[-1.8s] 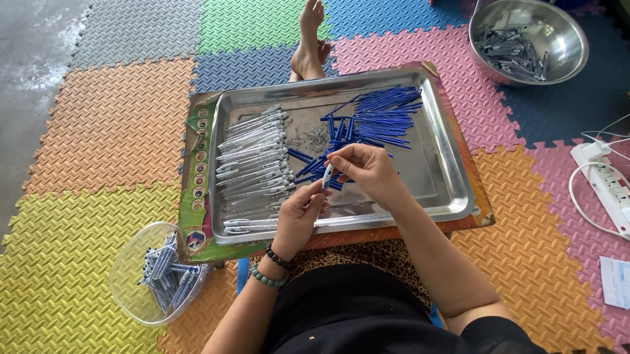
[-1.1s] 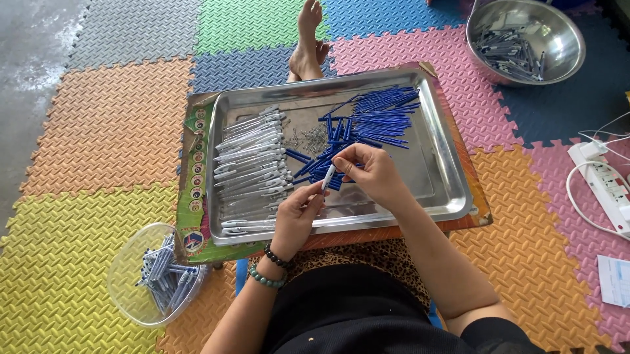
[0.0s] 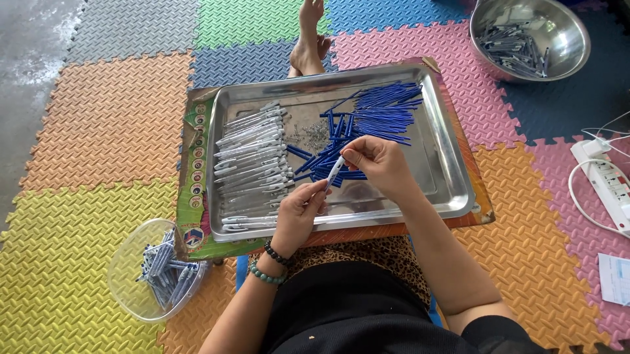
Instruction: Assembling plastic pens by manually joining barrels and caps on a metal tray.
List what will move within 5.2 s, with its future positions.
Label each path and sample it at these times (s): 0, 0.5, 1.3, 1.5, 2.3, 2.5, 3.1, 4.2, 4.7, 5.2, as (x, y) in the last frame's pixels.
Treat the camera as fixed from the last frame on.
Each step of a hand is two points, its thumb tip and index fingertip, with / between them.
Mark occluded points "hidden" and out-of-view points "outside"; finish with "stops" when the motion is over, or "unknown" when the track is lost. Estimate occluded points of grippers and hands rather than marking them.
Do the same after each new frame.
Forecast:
clear pen barrel with white end: (330, 179) (330, 180) (332, 175) (332, 179) (306, 164) (252, 164) hidden hidden hidden hidden
clear pen barrel with white end: hidden hidden hidden hidden hidden hidden hidden (251, 164) (280, 178) (299, 175)
tiny metal spring: hidden hidden hidden hidden hidden hidden hidden (331, 149) (331, 135) (330, 133)
left hand: (323, 193)/(327, 180) (323, 194)/(328, 180) (326, 191)/(328, 176) (327, 182)/(332, 168) (302, 168)/(311, 155) (243, 173)/(253, 160) (143, 239)/(128, 225) (251, 176)/(246, 163) (274, 186)/(270, 166) (302, 166)/(299, 145)
right hand: (345, 151)/(344, 155) (347, 153)/(348, 156) (345, 143)/(345, 151) (340, 144)/(341, 147) (339, 134)/(335, 118) (348, 123)/(342, 117) (327, 145)/(335, 140) (334, 149)/(331, 133) (342, 137)/(331, 131) (335, 134)/(331, 128)

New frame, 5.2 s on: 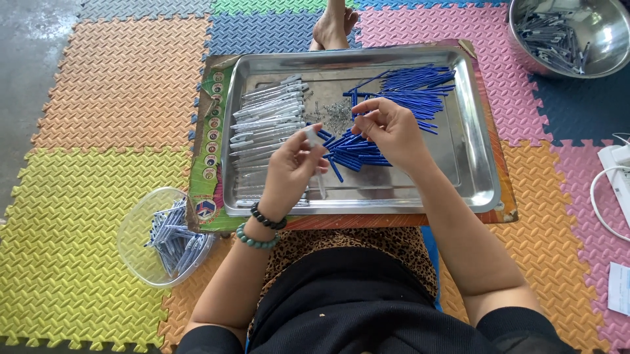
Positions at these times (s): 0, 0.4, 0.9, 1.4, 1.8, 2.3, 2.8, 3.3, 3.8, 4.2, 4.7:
clear pen barrel with white end: (317, 157) (336, 159) (345, 163) (326, 165) (332, 161) (343, 168) (348, 168) (338, 166) (330, 164) (330, 166) (337, 163)
thin blue ink refill: hidden hidden hidden (408, 127) (413, 117) (387, 144) (376, 144) hidden hidden hidden hidden
short blue plastic tube: hidden hidden hidden hidden hidden hidden hidden hidden hidden (378, 136) (358, 134)
tiny metal spring: (352, 115) (343, 139) hidden hidden hidden hidden hidden hidden hidden hidden hidden
left hand: (321, 148)/(319, 125) (343, 163)/(340, 147) (348, 166)/(348, 146) (324, 161)/(331, 140) (334, 170)/(332, 150) (341, 172)/(347, 154) (343, 176)/(351, 155) (337, 173)/(337, 148) (328, 170)/(329, 146) (328, 173)/(330, 149) (332, 174)/(336, 151)
right hand: (358, 116)/(354, 109) (349, 135)/(343, 132) (360, 147)/(346, 141) (431, 134)/(433, 132) (435, 117)/(435, 118) (422, 125)/(418, 123) (395, 130)/(400, 121) (375, 115)/(378, 113) (384, 135)/(385, 131) (384, 137)/(387, 135) (371, 128)/(370, 124)

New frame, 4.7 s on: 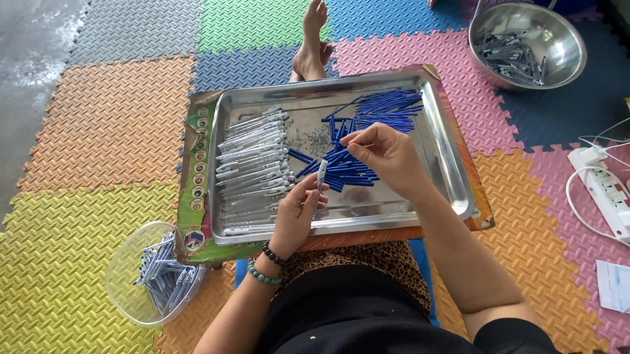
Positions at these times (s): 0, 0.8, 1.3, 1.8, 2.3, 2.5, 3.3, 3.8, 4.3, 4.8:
clear pen barrel with white end: (321, 182) (325, 184) (324, 183) (320, 178) (321, 178) (314, 179) (144, 246) hidden hidden hidden
clear pen barrel with white end: hidden hidden hidden hidden hidden hidden hidden hidden (264, 198) (270, 178)
short blue plastic tube: (338, 153) (335, 157) (331, 157) (324, 158) hidden hidden hidden hidden hidden hidden
left hand: (317, 192)/(320, 170) (318, 193)/(324, 173) (318, 193)/(322, 171) (315, 192)/(319, 173) (314, 194)/(319, 175) (313, 189)/(313, 169) (141, 254)/(142, 244) (141, 247)/(124, 235) (261, 199)/(263, 190) (276, 180)/(275, 170)
right hand: (349, 147)/(348, 144) (340, 150)/(334, 140) (336, 145)/(331, 141) (331, 153)/(326, 155) (331, 156)/(326, 155) (344, 143)/(335, 129) (323, 151)/(325, 151) (359, 121)/(358, 102) (345, 141)/(342, 135) (340, 142)/(337, 134)

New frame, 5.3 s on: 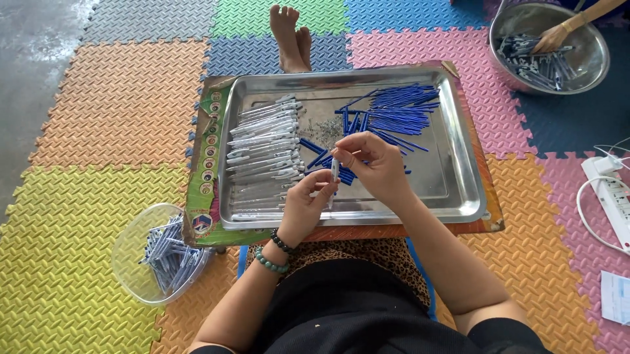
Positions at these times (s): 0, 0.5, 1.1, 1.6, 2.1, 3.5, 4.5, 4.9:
thin blue ink refill: hidden hidden (397, 142) (400, 135) (399, 131) (355, 138) hidden hidden
right hand: (337, 152)/(339, 145) (343, 166)/(337, 163) (416, 153)/(418, 150) (416, 147)/(418, 139) (430, 130)/(428, 126) (377, 119)/(372, 115) (365, 150)/(360, 147) (355, 141)/(351, 131)

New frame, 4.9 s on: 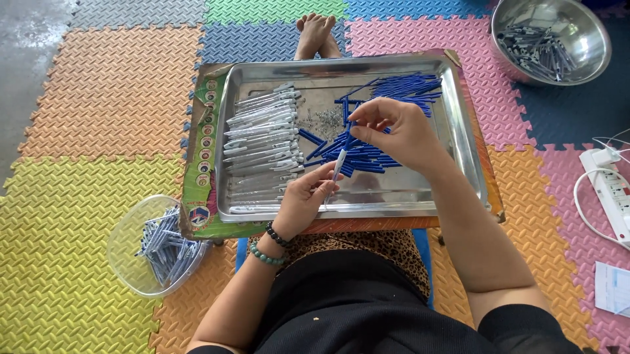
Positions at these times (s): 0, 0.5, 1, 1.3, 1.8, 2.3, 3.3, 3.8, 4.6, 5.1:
clear pen barrel with white end: (336, 174) (333, 173) (333, 171) (331, 170) (331, 170) (327, 171) (324, 174) (129, 179) hidden hidden
tiny metal spring: hidden hidden hidden hidden hidden hidden hidden (333, 140) (350, 140) (352, 138)
left hand: (332, 183)/(336, 159) (330, 182)/(334, 158) (329, 181)/(333, 157) (328, 180)/(333, 157) (328, 178)/(333, 157) (328, 177)/(323, 156) (327, 179)/(321, 160) (141, 187)/(123, 175) (274, 187)/(277, 185) (271, 207)/(271, 196)
right hand: (356, 130)/(351, 120) (348, 131)/(345, 123) (345, 135)/(340, 134) (345, 134)/(341, 138) (344, 138)/(339, 139) (334, 132)/(336, 129) (336, 122)/(337, 124) (335, 141)/(339, 137) (354, 139)/(352, 138) (356, 138)/(354, 135)

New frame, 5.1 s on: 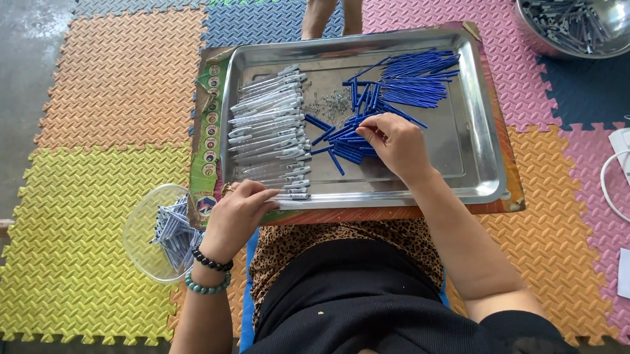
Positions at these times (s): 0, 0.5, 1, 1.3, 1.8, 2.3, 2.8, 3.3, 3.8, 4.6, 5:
clear pen barrel with white end: (281, 197) (306, 165) (323, 167) (340, 167) (341, 171) (336, 163) (334, 159) (341, 161) (347, 162) (335, 160) (339, 161)
thin blue ink refill: hidden hidden hidden hidden hidden (398, 117) (396, 120) (379, 125) (373, 128) hidden hidden
short blue plastic tube: hidden hidden hidden hidden hidden hidden hidden hidden hidden (389, 114) (368, 115)
tiny metal spring: (357, 129) (335, 150) (347, 147) (345, 149) hidden hidden hidden hidden hidden hidden hidden
left hand: (275, 203)/(275, 192) (294, 185)/(307, 161) (327, 159)/(325, 148) (350, 169)/(347, 153) (352, 174)/(349, 155) (345, 171)/(344, 149) (341, 168)/(334, 139) (344, 173)/(339, 142) (348, 175)/(346, 146) (339, 171)/(331, 139) (342, 172)/(335, 140)
right hand: (361, 129)/(358, 126) (338, 153)/(336, 149) (351, 155)/(349, 151) (349, 149)/(349, 140) (343, 162)/(342, 157) (421, 113)/(420, 113) (418, 124)/(422, 126) (409, 112)/(402, 108) (401, 94)/(393, 96) (399, 114)/(400, 115) (383, 111)/(383, 110)

